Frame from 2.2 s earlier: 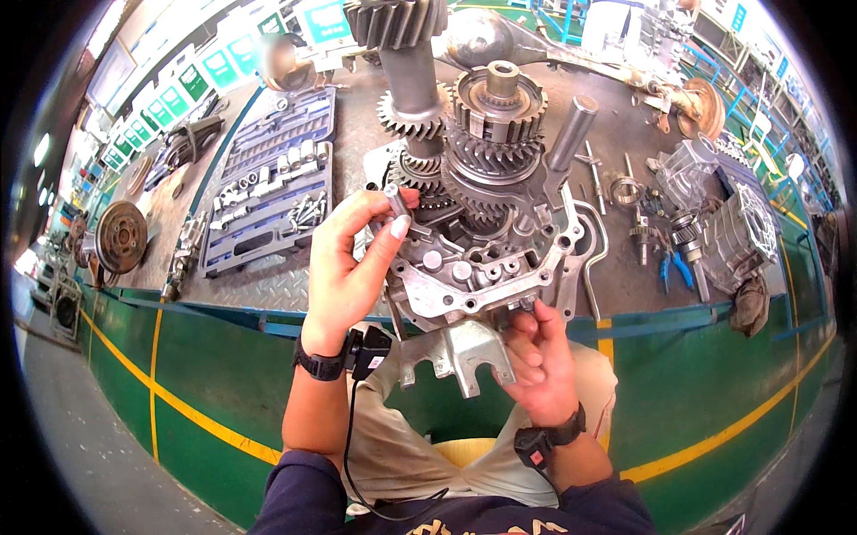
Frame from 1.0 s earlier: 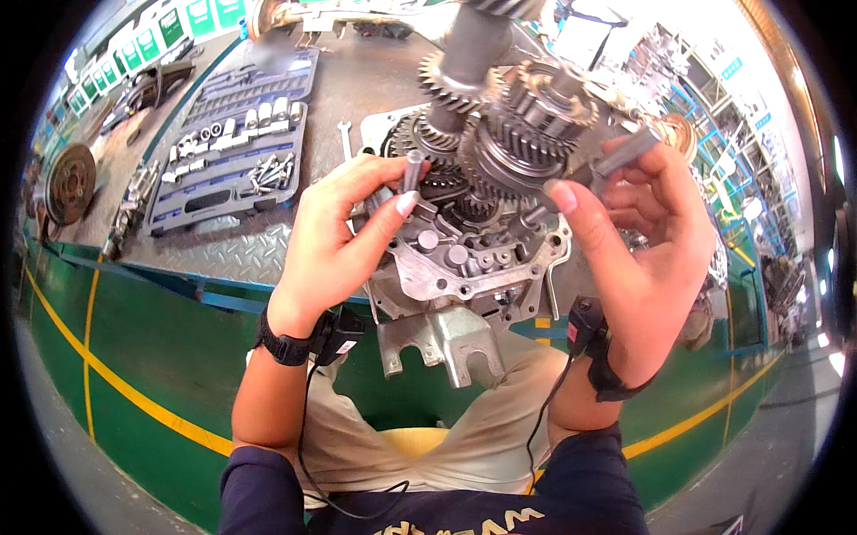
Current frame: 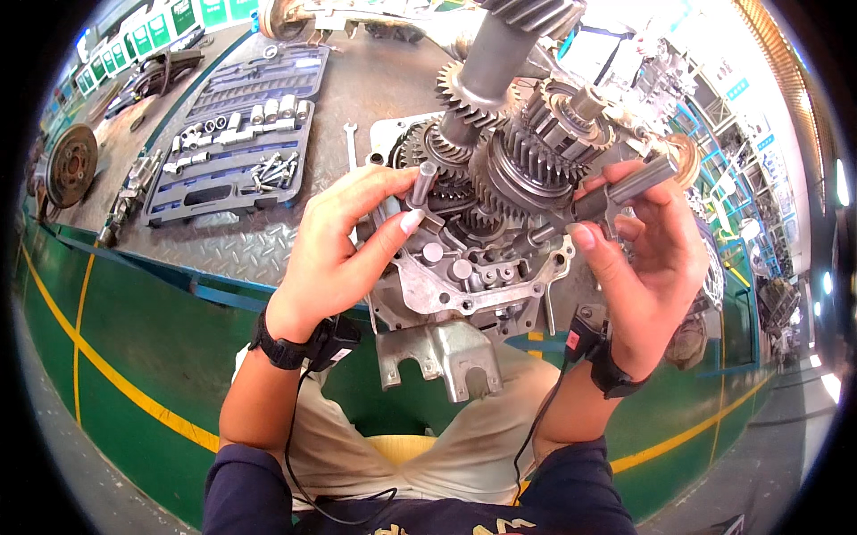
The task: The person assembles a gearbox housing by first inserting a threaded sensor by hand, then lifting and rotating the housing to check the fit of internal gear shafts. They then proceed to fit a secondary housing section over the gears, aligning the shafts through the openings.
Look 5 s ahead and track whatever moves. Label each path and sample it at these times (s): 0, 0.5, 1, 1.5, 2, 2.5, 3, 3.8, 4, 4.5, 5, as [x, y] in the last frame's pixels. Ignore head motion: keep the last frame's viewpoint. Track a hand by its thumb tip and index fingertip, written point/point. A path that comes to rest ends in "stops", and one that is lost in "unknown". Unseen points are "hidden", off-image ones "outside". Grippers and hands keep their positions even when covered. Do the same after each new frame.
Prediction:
aluminium gearbox housing with gear shafts: [478, 227] [476, 223] [466, 222] [471, 229] [477, 227] [481, 228] [570, 251] [593, 261] [590, 256] [586, 266] [585, 266]
left hand: [403, 218]/[414, 187] [412, 222]/[420, 181] [413, 228]/[422, 178] [412, 230]/[414, 183] [406, 228]/[418, 184] [410, 233]/[414, 183] [383, 226]/[391, 189] [365, 218]/[370, 177] [369, 221]/[376, 180] [363, 219]/[368, 178] [349, 205]/[358, 171]
right hand: [568, 231]/[607, 171] [638, 183]/[635, 131] [545, 148]/[605, 105] [534, 148]/[596, 111] [538, 152]/[603, 114] [536, 154]/[599, 114] [522, 161]/[598, 115] [527, 169]/[602, 114] [523, 167]/[596, 114] [521, 159]/[598, 113] [515, 161]/[599, 110]

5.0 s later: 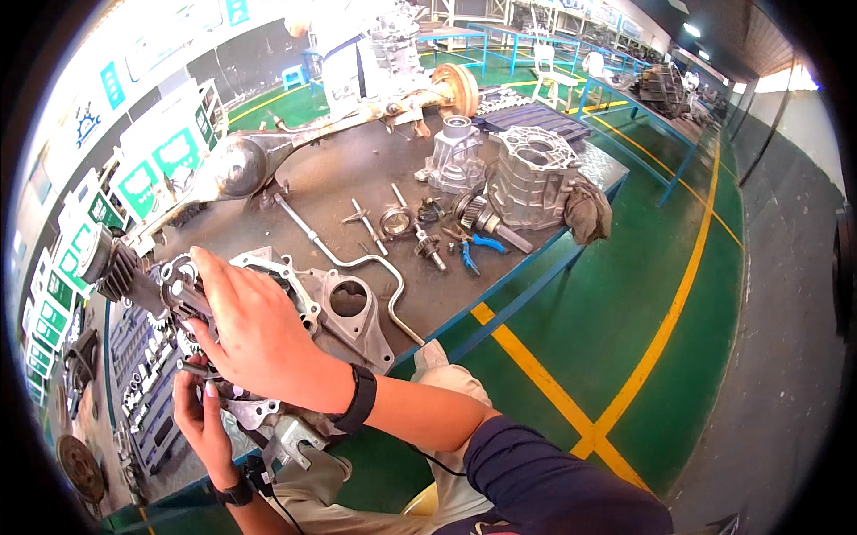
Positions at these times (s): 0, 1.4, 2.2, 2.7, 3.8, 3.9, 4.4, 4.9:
aluminium gearbox housing with gear shafts: [268, 345] [248, 351] [251, 350] [233, 365] [273, 350] [283, 339] [284, 358] [292, 360]
left hand: [209, 388]/[199, 365] [223, 391]/[209, 367] [218, 389]/[199, 364] [102, 417]/[100, 397] [74, 219]/[74, 201] [86, 216]/[86, 198] [94, 229]/[99, 222] [111, 226]/[104, 223]
right hand: [203, 322]/[205, 244] [322, 363]/[310, 195] [324, 388]/[297, 355] [323, 429]/[293, 393] [366, 250]/[370, 215] [355, 247]/[376, 231] [348, 276]/[353, 293] [351, 276]/[338, 291]

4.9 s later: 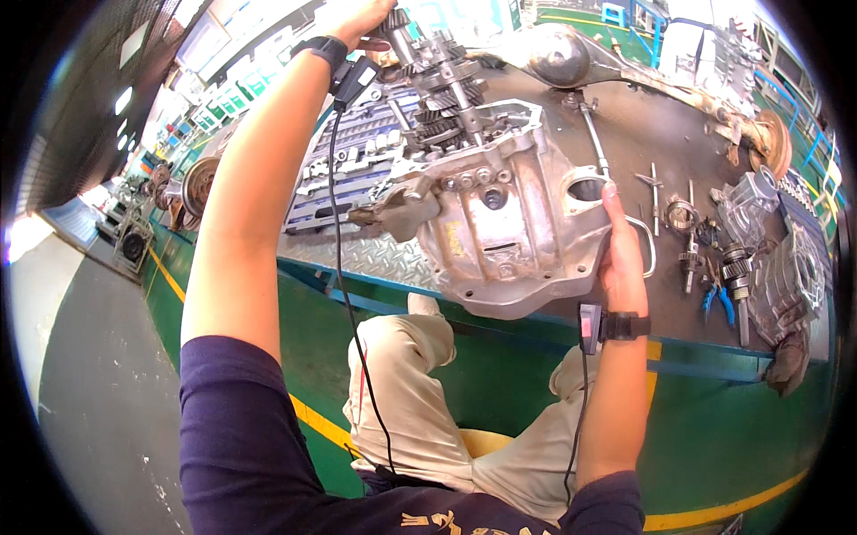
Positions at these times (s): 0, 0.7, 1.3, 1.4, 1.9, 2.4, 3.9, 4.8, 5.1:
aluminium gearbox housing with gear shafts: [495, 194] [508, 188] [511, 185] [514, 186] [506, 186] [508, 181] [505, 209] [496, 212] [496, 209]
left hand: outside outside [446, 206]/[429, 176] [450, 201]/[429, 174] [442, 186]/[428, 164] [450, 211]/[439, 177] [403, 301]/[398, 273] [395, 299]/[386, 275] [396, 300]/[388, 275]
right hand: [606, 185]/[581, 194] [623, 182]/[600, 184] [634, 184]/[612, 183] [635, 184]/[610, 183] [629, 182]/[603, 182] [627, 189]/[601, 186] [638, 213]/[619, 202] [634, 223]/[624, 216] [630, 222]/[620, 213]

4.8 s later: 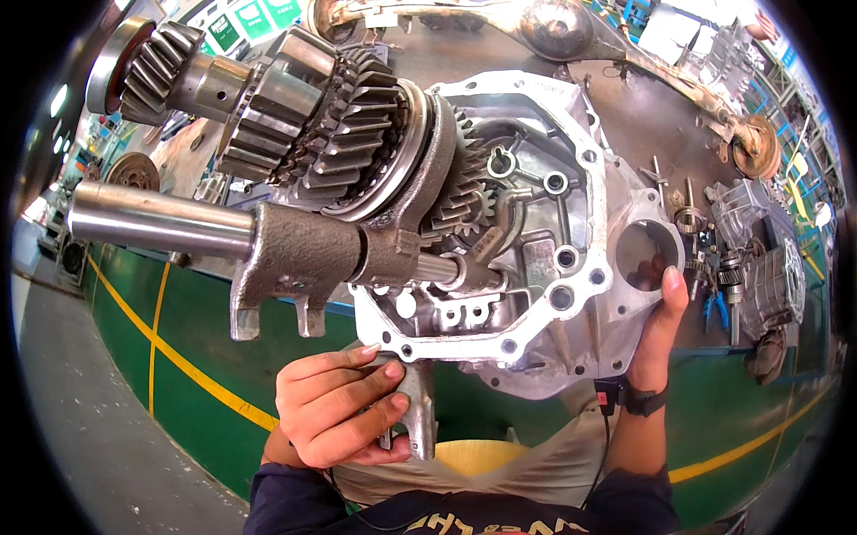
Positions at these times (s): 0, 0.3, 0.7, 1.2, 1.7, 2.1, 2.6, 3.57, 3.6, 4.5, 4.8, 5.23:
aluminium gearbox housing with gear shafts: [502, 241] [503, 239] [503, 235] [506, 240] [567, 218] [559, 174] [575, 125] [556, 97] [556, 101] [588, 160] [564, 130] [557, 122]
left hand: [418, 427]/[397, 396] [417, 424]/[398, 393] [420, 424]/[401, 393] [431, 393]/[404, 351] [537, 217]/[506, 193] [494, 71]/[414, 64] outside outside outside outside outside outside
right hand: [672, 273]/[646, 243] [669, 272]/[645, 243] [670, 271]/[645, 238] [668, 259]/[637, 235] [674, 232]/[630, 226] [666, 218]/[637, 227] [626, 246]/[662, 171] [636, 166]/[659, 144] [634, 169]/[657, 147] [670, 250]/[705, 241] [665, 156]/[692, 125] [662, 121]/[677, 85]

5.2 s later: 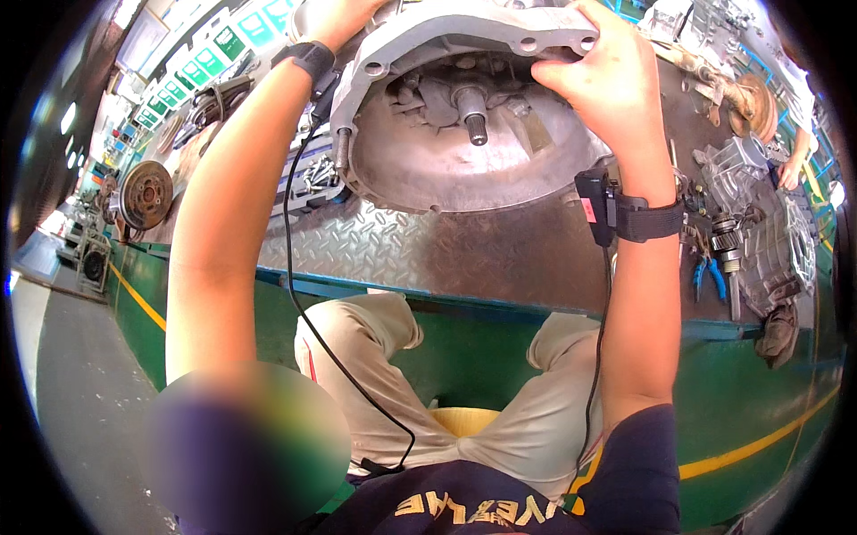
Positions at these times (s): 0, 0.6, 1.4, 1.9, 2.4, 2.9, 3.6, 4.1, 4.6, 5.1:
aluminium gearbox housing with gear shafts: [469, 87] [463, 130] [484, 123] [489, 122] [490, 121] [490, 124] [487, 125] [489, 125] [499, 125] [501, 130]
left hand: outside [399, 22]/[376, 34] [375, 167]/[352, 117] [370, 176]/[350, 135] [363, 173]/[344, 139] [365, 176]/[346, 140] [365, 170]/[349, 133] [364, 173]/[345, 136] [468, 49]/outside [496, 60]/[465, 3]
right hand: [540, 54]/[552, 14] [540, 73]/[550, 28] [619, 146]/[643, 117] [635, 148]/[651, 123] [636, 149]/[647, 120] [636, 149]/[645, 119] [638, 146]/[650, 117] [626, 155]/[632, 141] [592, 191]/[602, 173] [600, 153]/[647, 128]

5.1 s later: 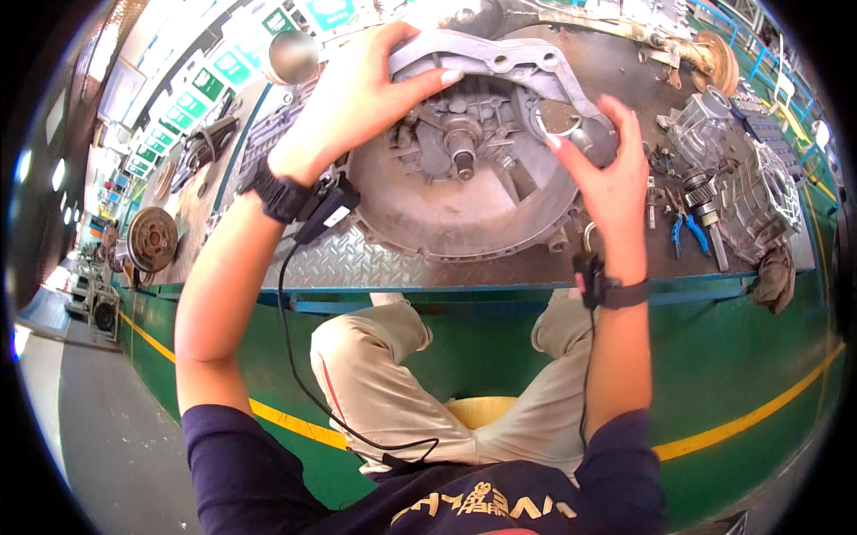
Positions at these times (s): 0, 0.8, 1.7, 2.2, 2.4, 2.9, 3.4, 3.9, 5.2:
aluminium gearbox housing with gear shafts: [463, 134] [463, 135] [452, 101] [467, 105] [450, 108] [459, 104] [444, 133] [377, 198] [404, 242]
left hand: [448, 79]/[417, 34] [478, 69]/[430, 37] [460, 24]/[425, 16] [477, 6]/outside [473, 26]/[448, 4] [516, 118]/[434, 65] [504, 264]/[412, 239] [475, 322]/[394, 297] [385, 381]/[387, 353]
right hand: [552, 137]/[593, 106] [437, 258]/[447, 241] [436, 213]/[439, 156] [434, 212]/[443, 153] unknown

